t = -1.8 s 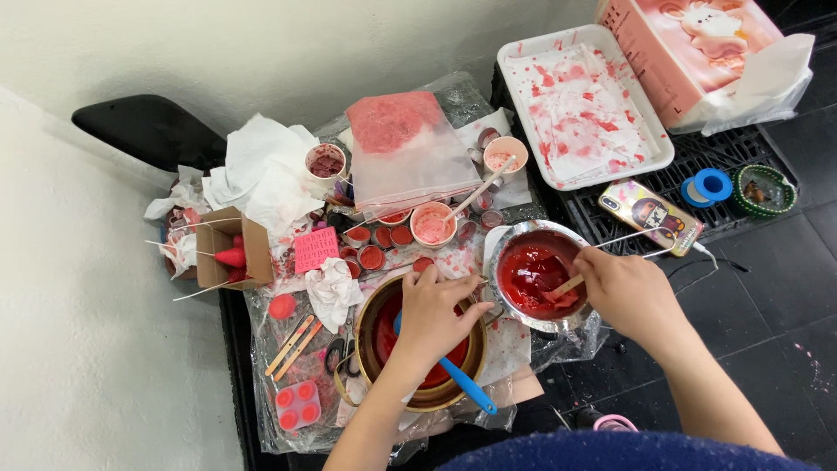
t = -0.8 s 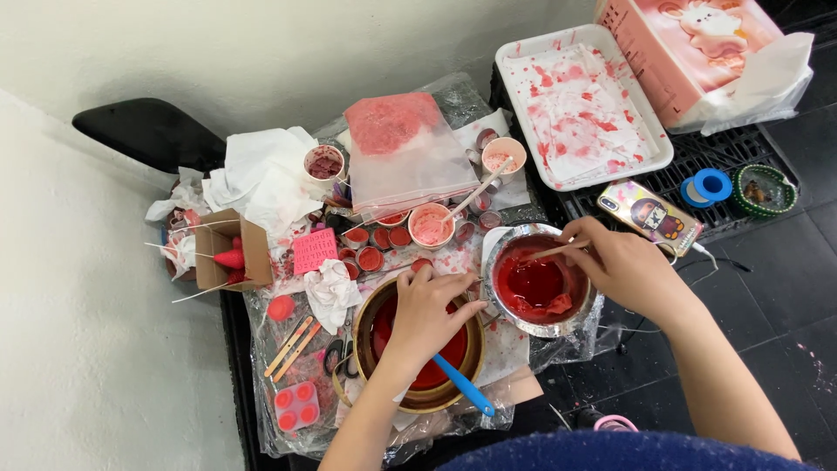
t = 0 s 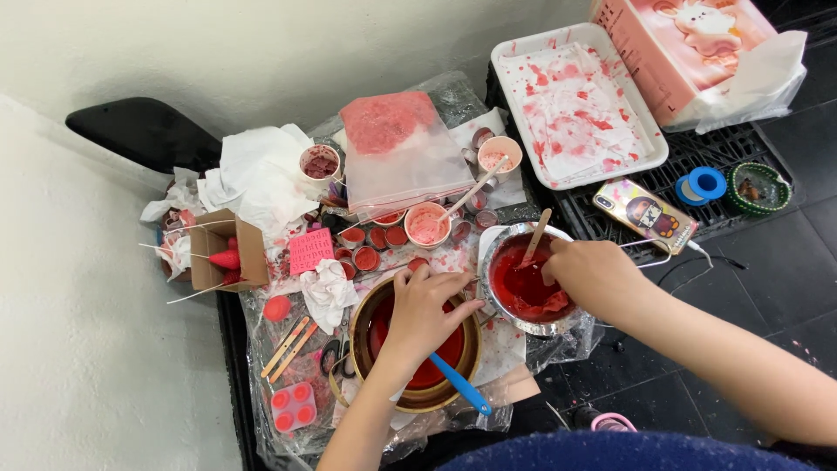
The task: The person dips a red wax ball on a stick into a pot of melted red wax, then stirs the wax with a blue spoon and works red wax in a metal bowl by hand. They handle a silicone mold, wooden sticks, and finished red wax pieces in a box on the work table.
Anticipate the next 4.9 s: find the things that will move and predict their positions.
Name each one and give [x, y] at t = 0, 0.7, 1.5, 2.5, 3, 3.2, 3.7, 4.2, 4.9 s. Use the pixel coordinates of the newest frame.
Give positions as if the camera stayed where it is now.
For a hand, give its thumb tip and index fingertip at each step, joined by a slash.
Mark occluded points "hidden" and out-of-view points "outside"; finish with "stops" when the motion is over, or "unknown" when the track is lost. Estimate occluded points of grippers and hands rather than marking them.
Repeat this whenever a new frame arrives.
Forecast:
soft red wax sheet: [555, 300] [549, 295] [552, 294] [539, 294] [530, 293] [533, 288] [530, 285] [517, 278] [540, 254]
right hand: [565, 282]/[553, 283] [566, 276]/[570, 278] [572, 283]/[572, 281] [541, 286]/[540, 272] [528, 279]/[532, 272] [540, 285]/[530, 261] [547, 295]/[560, 292] [527, 286]/[535, 276] [562, 252]/[567, 244]

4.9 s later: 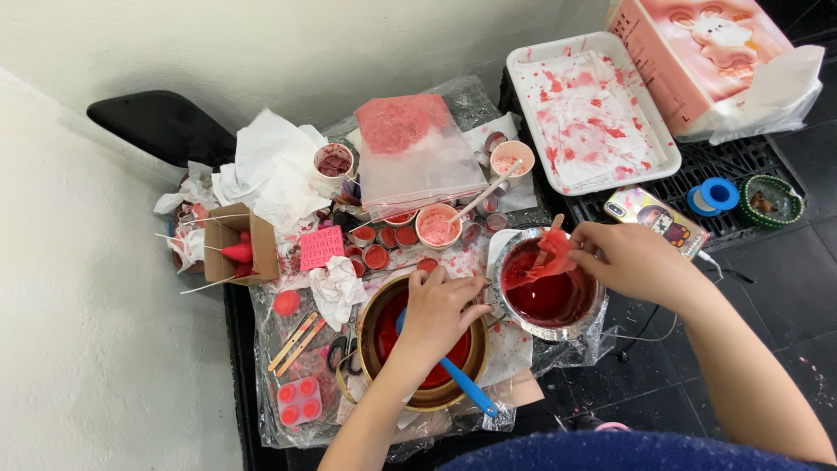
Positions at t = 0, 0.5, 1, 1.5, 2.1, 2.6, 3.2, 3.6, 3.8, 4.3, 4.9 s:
wooden stirring stick: [555, 228] [555, 228] [555, 228] [555, 228] [555, 228] [555, 228] [574, 272] [581, 261] [570, 255] [552, 252] [565, 261]
soft red wax sheet: [549, 256] [582, 267] [555, 289] [527, 299] [544, 292] [542, 300] [550, 290] [550, 290] [550, 290] hidden hidden
right hand: [572, 255]/[577, 248] [615, 274]/[627, 265] [575, 289]/[586, 271] [531, 293]/[517, 283] [563, 294]/[549, 283] [548, 317]/[539, 307] [593, 275]/[599, 248] [592, 261]/[594, 250] [574, 265]/[579, 254] [562, 257]/[545, 247] [567, 254]/[560, 247]

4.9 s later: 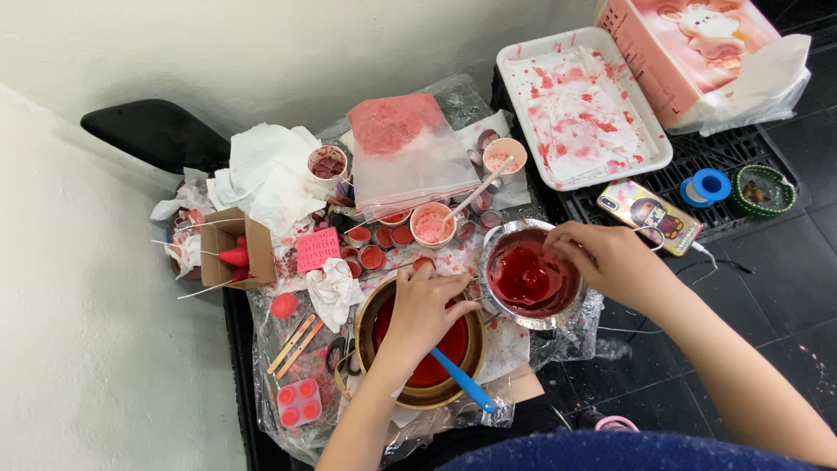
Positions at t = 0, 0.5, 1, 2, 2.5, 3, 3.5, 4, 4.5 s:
wooden stirring stick: [548, 254] [550, 254] [544, 238] [561, 275] [546, 260] [509, 274] [509, 276] [518, 281] [550, 261]
right hand: [558, 249]/[551, 242] [553, 246]/[547, 239] [543, 225]/[542, 218] [563, 262]/[557, 263] [552, 263]/[546, 258] [519, 272]/[507, 264] [516, 269]/[510, 267] [528, 272]/[523, 269] [550, 261]/[544, 259]

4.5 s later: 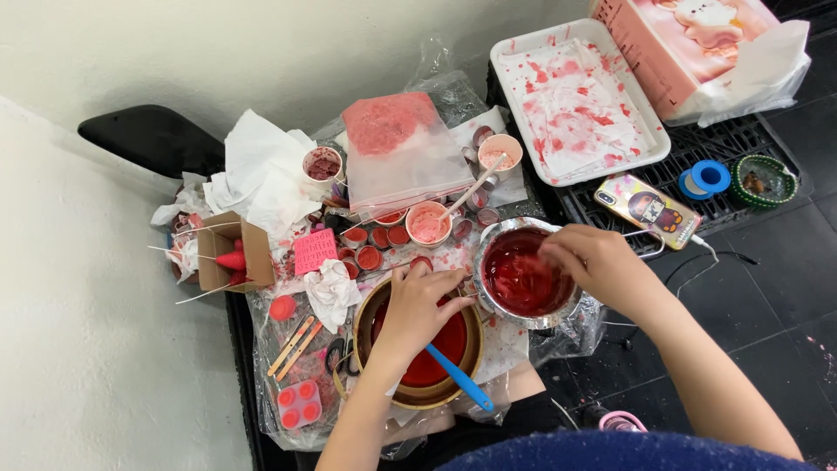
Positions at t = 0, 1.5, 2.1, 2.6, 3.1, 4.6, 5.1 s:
wooden stirring stick: [545, 258] [561, 244] [510, 249] [540, 262] [573, 250] [599, 240] [590, 249]
left hand: [471, 304]/[462, 273] [475, 311]/[462, 281] [472, 309]/[460, 280] [472, 303]/[461, 273] [467, 283]/[461, 249] stops
right hand: [546, 257]/[540, 256] [560, 234]/[571, 236] [519, 240]/[514, 235] [553, 257]/[550, 250] [603, 240]/[587, 241] [634, 214]/[623, 228] [613, 224]/[601, 234]

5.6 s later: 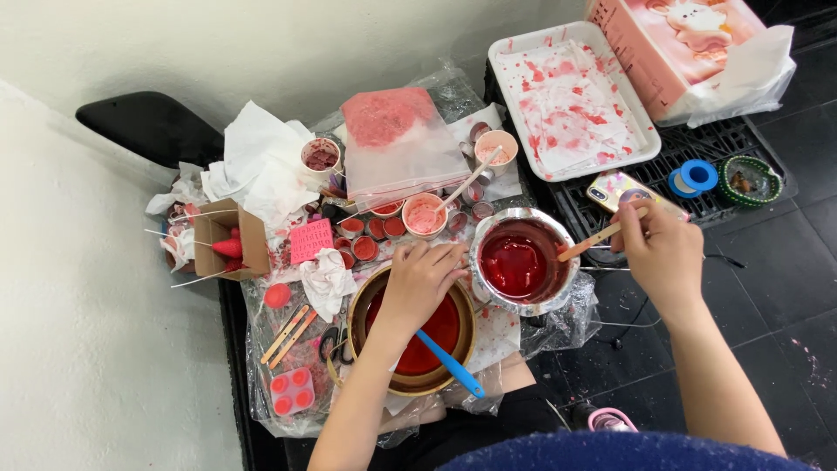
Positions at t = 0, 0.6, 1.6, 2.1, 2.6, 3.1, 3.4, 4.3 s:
wooden stirring stick: [600, 235] [598, 242] [586, 247] [579, 252] [581, 241] [527, 240] [552, 247] [565, 244]
left hand: [463, 273]/[464, 245] [463, 268]/[464, 242] [462, 263]/[462, 226] [469, 262]/[473, 236] stops
right hand: [624, 203]/[619, 217] [635, 222]/[619, 231] [607, 248]/[606, 240] [597, 240]/[594, 237] [602, 242]/[595, 234] [537, 248]/[535, 238] [549, 244]/[549, 242] [586, 254]/[578, 242]

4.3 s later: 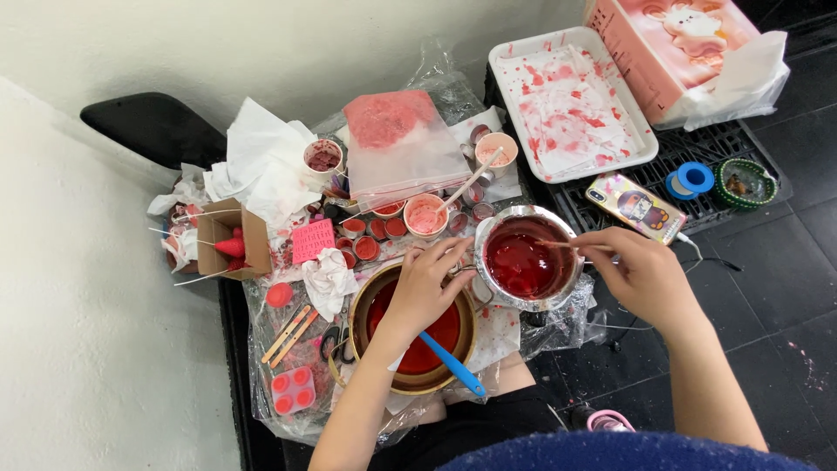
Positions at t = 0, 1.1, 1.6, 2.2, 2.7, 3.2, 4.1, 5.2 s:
steel melting bowl with wire handle: [528, 258] [528, 258] [528, 258] [528, 258] [528, 258] [528, 258] [528, 258] [432, 257]
wooden stirring stick: [562, 245] [570, 248] [531, 273] [480, 279] [418, 314] [341, 323] [283, 368] [227, 431]
left hand: [473, 275]/[471, 239] [429, 298]/[427, 274] [529, 288]/[533, 280] [481, 293]/[473, 286] [423, 324]/[419, 319] [347, 332]/[340, 328] [286, 376]/[282, 369] [228, 452]/[229, 445]
right hand: [584, 255]/[575, 242] [582, 252]/[585, 243] [527, 297]/[544, 299] [547, 322]/[523, 329] [536, 330]/[561, 349] [526, 328]/[559, 343] [617, 277]/[632, 246] [530, 282]/[536, 290]

